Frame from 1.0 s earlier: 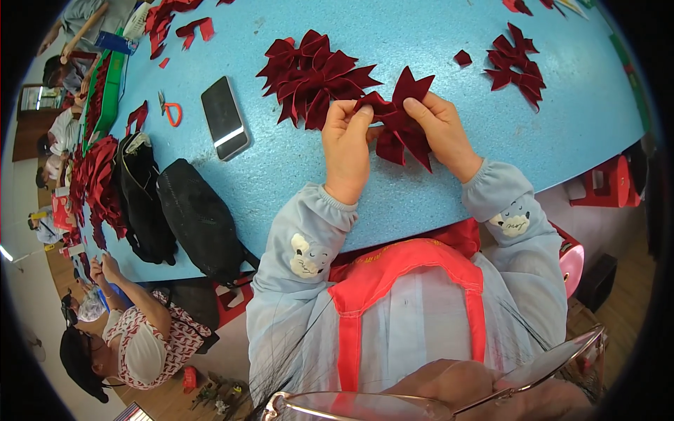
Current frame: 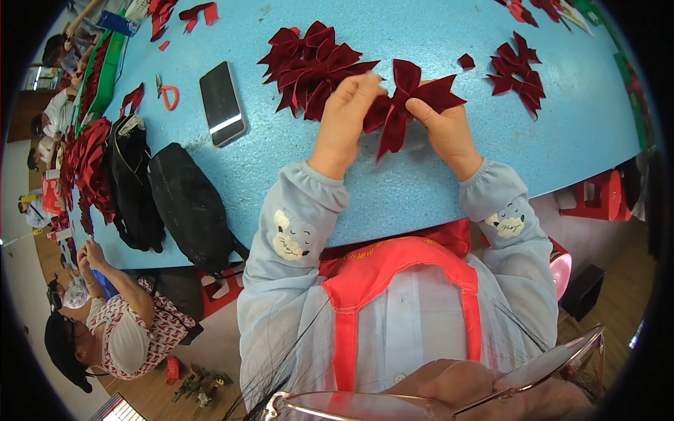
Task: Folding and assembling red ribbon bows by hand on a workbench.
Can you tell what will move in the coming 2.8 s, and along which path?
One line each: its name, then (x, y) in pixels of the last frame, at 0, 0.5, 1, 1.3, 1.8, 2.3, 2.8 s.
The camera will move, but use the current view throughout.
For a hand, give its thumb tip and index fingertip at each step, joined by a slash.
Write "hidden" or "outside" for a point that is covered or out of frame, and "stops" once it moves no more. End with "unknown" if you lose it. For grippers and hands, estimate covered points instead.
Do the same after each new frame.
dark red velvet ribbon bow: (400, 102) (402, 102) (423, 113) (428, 137) (429, 148) (435, 171) (434, 178)
left hand: (380, 85)/(382, 82) (397, 111)/(396, 98) (405, 130)/(411, 119) (411, 153)/(417, 152) (415, 172)/(423, 172) (421, 194)/(432, 197) (420, 192)/(428, 178)
right hand: (410, 106)/(407, 96) (436, 89)/(425, 80) (436, 111)/(432, 106) (458, 130)/(456, 132) (452, 160)/(465, 149) (452, 178)/(459, 173) (451, 182)/(456, 174)

